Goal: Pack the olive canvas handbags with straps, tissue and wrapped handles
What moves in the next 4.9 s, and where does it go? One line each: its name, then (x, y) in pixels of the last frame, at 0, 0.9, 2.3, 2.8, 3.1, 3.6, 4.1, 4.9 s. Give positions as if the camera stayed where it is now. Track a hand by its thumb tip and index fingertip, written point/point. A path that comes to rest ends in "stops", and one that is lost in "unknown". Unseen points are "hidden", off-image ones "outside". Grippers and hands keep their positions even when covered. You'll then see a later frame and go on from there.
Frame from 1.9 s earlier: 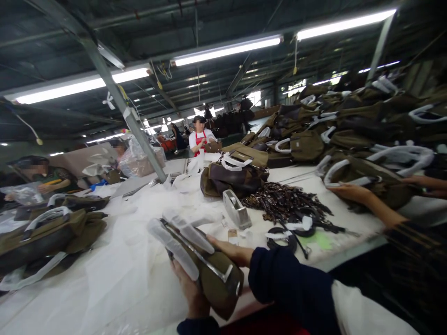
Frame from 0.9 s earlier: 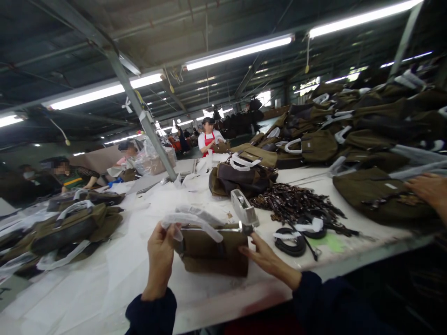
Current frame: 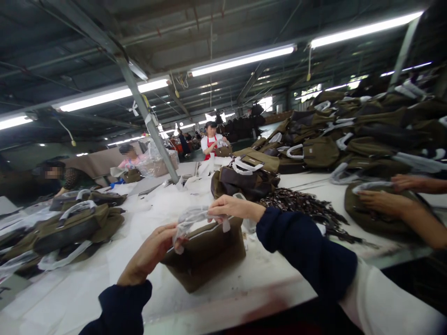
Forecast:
olive canvas handbag with wrapped handles: (206, 251) (204, 250) (195, 274) (192, 268) (190, 264) (188, 257) (203, 258) (200, 270)
small white wrapping strip: hidden hidden hidden hidden hidden (222, 201) (227, 203) (210, 212)
left hand: (182, 229)/(185, 241) (186, 216)/(180, 219) (170, 220)/(161, 242) unknown
right hand: (208, 214)/(212, 223) (210, 207)/(211, 207) (204, 210)/(204, 208) (224, 233)/(225, 229) (217, 224)/(218, 219) (224, 195)/(223, 197) (234, 196)/(233, 197) (209, 208)/(216, 216)

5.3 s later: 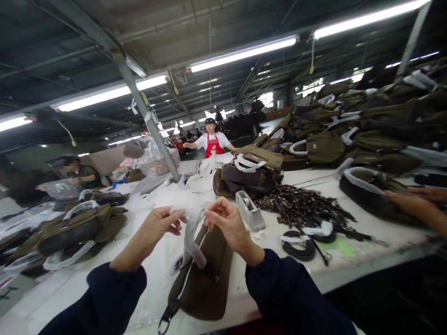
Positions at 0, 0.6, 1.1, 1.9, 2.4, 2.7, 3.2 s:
left hand: (188, 211)/(186, 222) (194, 213)/(190, 216) (198, 216)/(195, 220) (187, 209)/(178, 209) (197, 214)/(190, 204) (204, 226)/(204, 215) (204, 229)/(203, 210)
right hand: (207, 213)/(213, 211) (199, 216)/(203, 220) (203, 218)/(207, 221) (203, 218)/(209, 227) (199, 210)/(206, 221) (207, 212)/(206, 228) unknown

